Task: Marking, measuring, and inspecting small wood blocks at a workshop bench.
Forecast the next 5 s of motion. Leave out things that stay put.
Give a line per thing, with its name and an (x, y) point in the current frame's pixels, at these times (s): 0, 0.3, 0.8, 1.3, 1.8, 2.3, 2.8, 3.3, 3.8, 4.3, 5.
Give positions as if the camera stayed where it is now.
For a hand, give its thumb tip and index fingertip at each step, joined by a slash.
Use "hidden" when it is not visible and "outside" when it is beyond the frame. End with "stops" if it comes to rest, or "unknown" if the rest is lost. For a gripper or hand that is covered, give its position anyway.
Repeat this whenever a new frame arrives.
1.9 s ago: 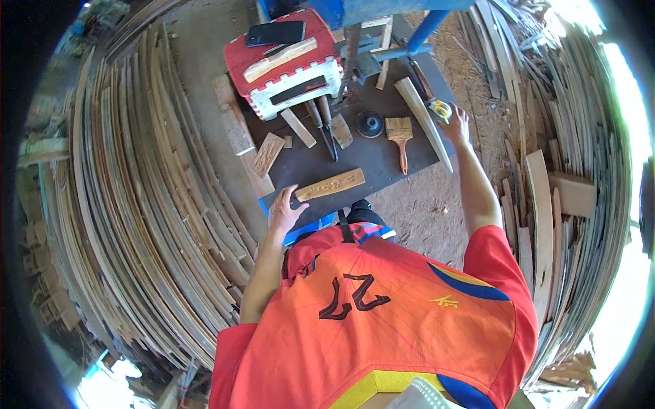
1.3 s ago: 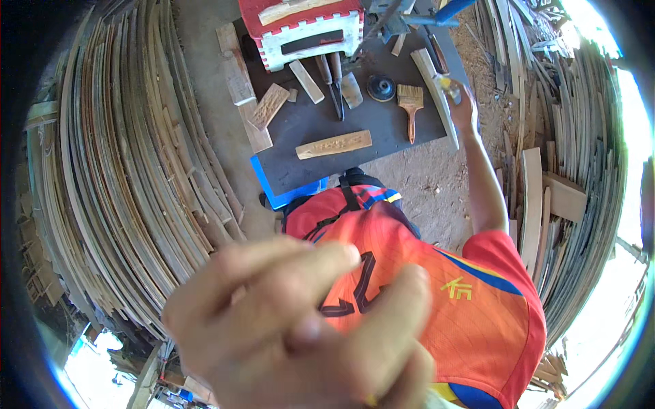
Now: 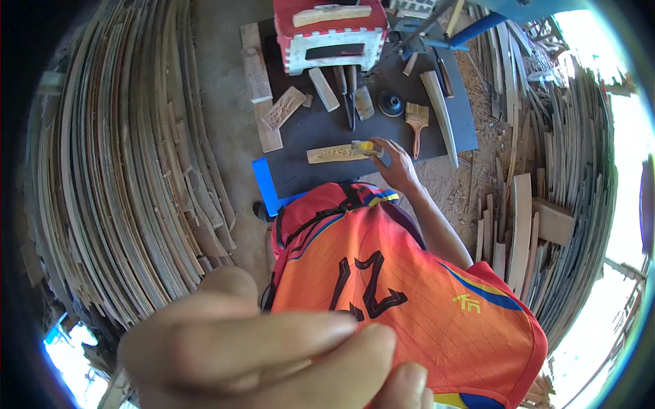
yellow tape measure: (369, 149) (362, 151) (336, 151) (393, 146) (393, 148) (389, 152) stops
left hand: (358, 377)/(356, 394) (300, 137)/(309, 135) (319, 147)/(318, 143) (296, 151)/(295, 148) (298, 160)/(298, 156) (302, 158)/(299, 155) (303, 153)/(298, 152) (304, 151)/(297, 152) (302, 148)/(298, 152) stops
right hand: (372, 157)/(373, 139) (367, 163)/(369, 144) (341, 164)/(337, 146) (396, 155)/(393, 139) (401, 155)/(396, 140) (393, 159)/(389, 145) (391, 159)/(391, 141) stops

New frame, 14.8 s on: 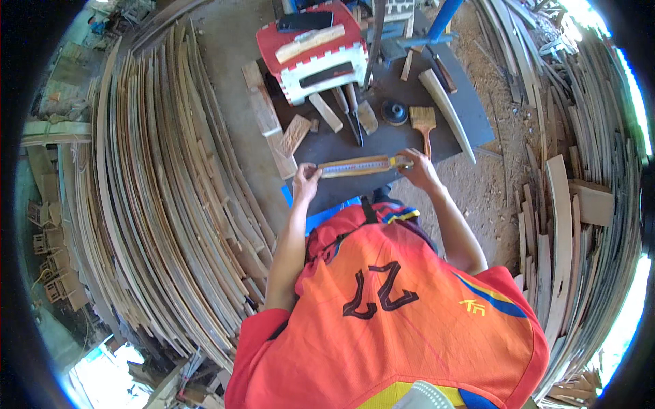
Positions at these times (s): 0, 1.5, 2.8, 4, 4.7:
yellow tape measure: (398, 161) (383, 161) (383, 158) (384, 159) (386, 165)
left hand: (319, 170)/(316, 169) (317, 187)/(310, 187) stops
right hand: (399, 170)/(398, 156) (385, 172)/(382, 161) (384, 165)/(382, 152) (386, 166)/(384, 154) (389, 170)/(385, 159)

